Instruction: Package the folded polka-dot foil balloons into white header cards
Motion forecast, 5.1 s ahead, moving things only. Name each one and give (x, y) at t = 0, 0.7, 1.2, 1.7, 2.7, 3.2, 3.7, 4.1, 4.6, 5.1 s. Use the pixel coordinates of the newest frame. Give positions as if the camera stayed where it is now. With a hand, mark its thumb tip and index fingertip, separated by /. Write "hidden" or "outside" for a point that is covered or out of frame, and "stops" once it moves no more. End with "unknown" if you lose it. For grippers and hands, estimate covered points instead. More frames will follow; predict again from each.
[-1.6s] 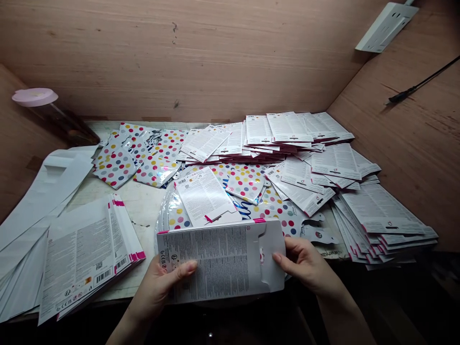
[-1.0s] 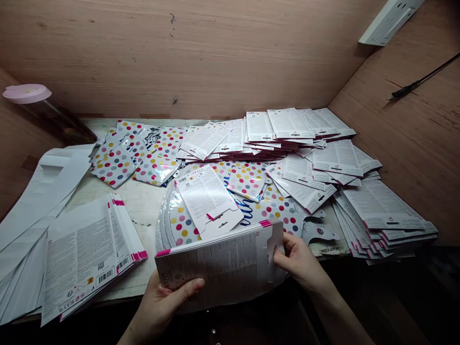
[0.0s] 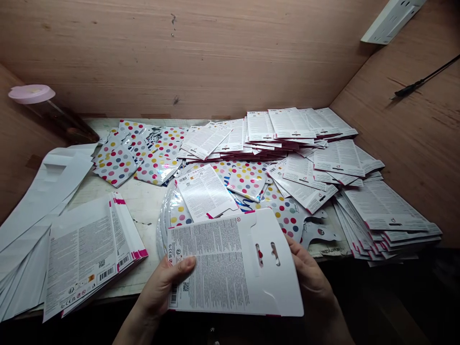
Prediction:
white header card sleeve: (231, 265) (206, 279) (197, 197) (206, 200) (144, 243) (145, 235) (146, 227) (143, 217) (135, 221) (175, 218)
folded polka-dot foil balloon: (247, 180) (247, 180) (247, 180) (247, 180) (247, 180) (247, 180) (242, 174) (218, 223) (176, 255) hidden
left hand: (197, 257)/(200, 241) (167, 259)/(168, 253) (179, 177)/(185, 174) (194, 180)/(193, 167) unknown
right hand: (283, 251)/(263, 234) (300, 274)/(313, 291) (200, 219)/(195, 210) unknown

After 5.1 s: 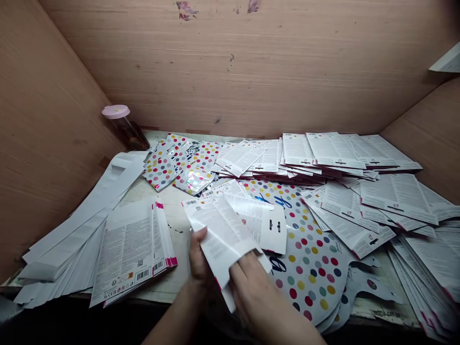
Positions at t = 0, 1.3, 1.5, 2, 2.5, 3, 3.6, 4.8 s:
white header card sleeve: (221, 238) (239, 228) (241, 231) (241, 226) (243, 228) (247, 202) (259, 155) (259, 155)
white header card sleeve: (257, 222) (257, 222) (257, 222) (257, 222) (257, 222) (254, 226) (251, 230) (185, 265)
left hand: (214, 229)/(229, 217) (244, 281)/(244, 245) (243, 284)/(244, 247) (232, 256)/(230, 260) (227, 251)/(226, 247) (237, 224)/(230, 216) (230, 217)/(217, 212) unknown
right hand: (243, 289)/(219, 264) (255, 253)/(253, 260) (271, 310)/(275, 317) (254, 259)/(253, 266) (256, 256)/(263, 256) (256, 226)/(252, 220) (267, 210)/(271, 211) (233, 254)/(224, 235)

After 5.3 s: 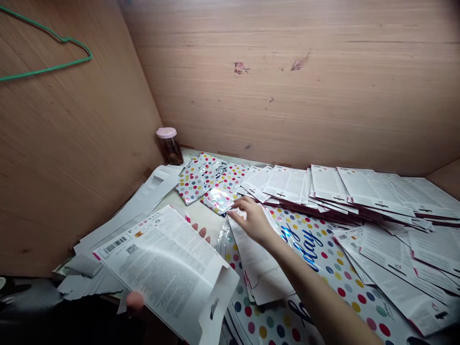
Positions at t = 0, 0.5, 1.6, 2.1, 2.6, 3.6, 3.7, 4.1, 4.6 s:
white header card sleeve: hidden hidden (201, 229) (216, 246) (239, 270) (249, 263) (249, 257) (239, 242) (239, 241)
folded polka-dot foil balloon: hidden hidden (214, 201) (291, 192) (317, 249) (310, 263) (309, 263) (293, 293) (287, 293)
folded polka-dot foil balloon: hidden hidden (217, 205) (300, 202) (333, 263) (339, 271) stops
folded polka-dot foil balloon: hidden hidden (209, 210) (258, 226) (294, 287) (294, 287) (294, 287) hidden hidden
right hand: (228, 214)/(231, 212) (210, 205)/(218, 181) (210, 194)/(213, 191) (299, 200)/(298, 184) (324, 260)/(333, 249) (308, 259)/(307, 236) (317, 261)/(309, 238) (319, 339)/(291, 294) (303, 331)/(276, 290)

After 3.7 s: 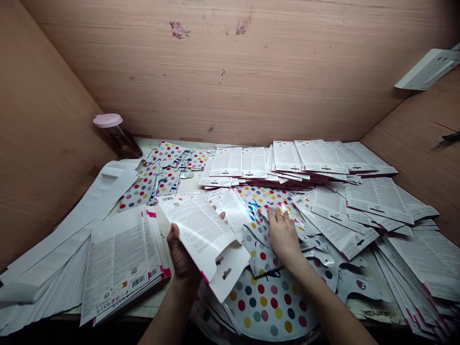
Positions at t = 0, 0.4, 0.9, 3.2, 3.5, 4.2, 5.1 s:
white header card sleeve: (203, 240) (193, 227) (191, 227) (194, 229) (189, 233) (227, 242) (227, 231)
folded polka-dot foil balloon: (272, 230) (245, 261) (242, 262) (244, 256) (231, 257) hidden hidden
left hand: (172, 223)/(195, 202) (171, 219)/(195, 200) (164, 223)/(196, 200) (171, 230)/(207, 203) (165, 233)/(214, 204) (208, 226)/(231, 216) (235, 279)/(233, 237)
right hand: (278, 227)/(271, 209) (266, 292)/(242, 263) (254, 290)/(233, 262) (230, 269)/(212, 258) (246, 286)/(227, 257) (212, 264)/(202, 248) (245, 240)/(241, 244)

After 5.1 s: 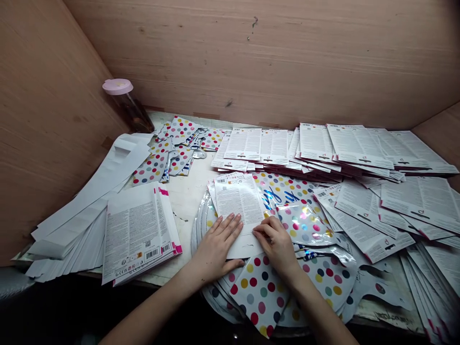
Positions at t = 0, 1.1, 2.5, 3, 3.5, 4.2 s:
white header card sleeve: (240, 217) (239, 217) (241, 204) (234, 200) (234, 187) (258, 142)
white header card sleeve: (249, 189) (249, 189) (249, 189) (249, 189) (243, 199) (235, 210)
left hand: (245, 263)/(247, 223) (246, 265)/(246, 223) (227, 230)/(224, 234) (223, 225)/(218, 217) (244, 228)/(240, 227) (224, 204)/(212, 194)
right hand: (259, 228)/(254, 231) (251, 228)/(251, 236) (243, 234)/(246, 240) (246, 230)/(253, 213) (249, 224)/(247, 223) (262, 180)/(264, 184)

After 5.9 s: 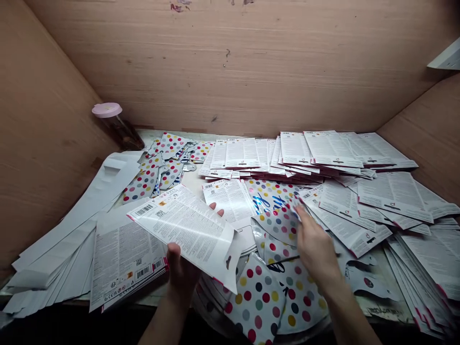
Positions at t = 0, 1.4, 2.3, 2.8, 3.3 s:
right hand: (297, 228)/(291, 208) (249, 242)/(239, 239) (239, 240)/(238, 247) (239, 230)/(239, 235) (243, 261)/(239, 254)

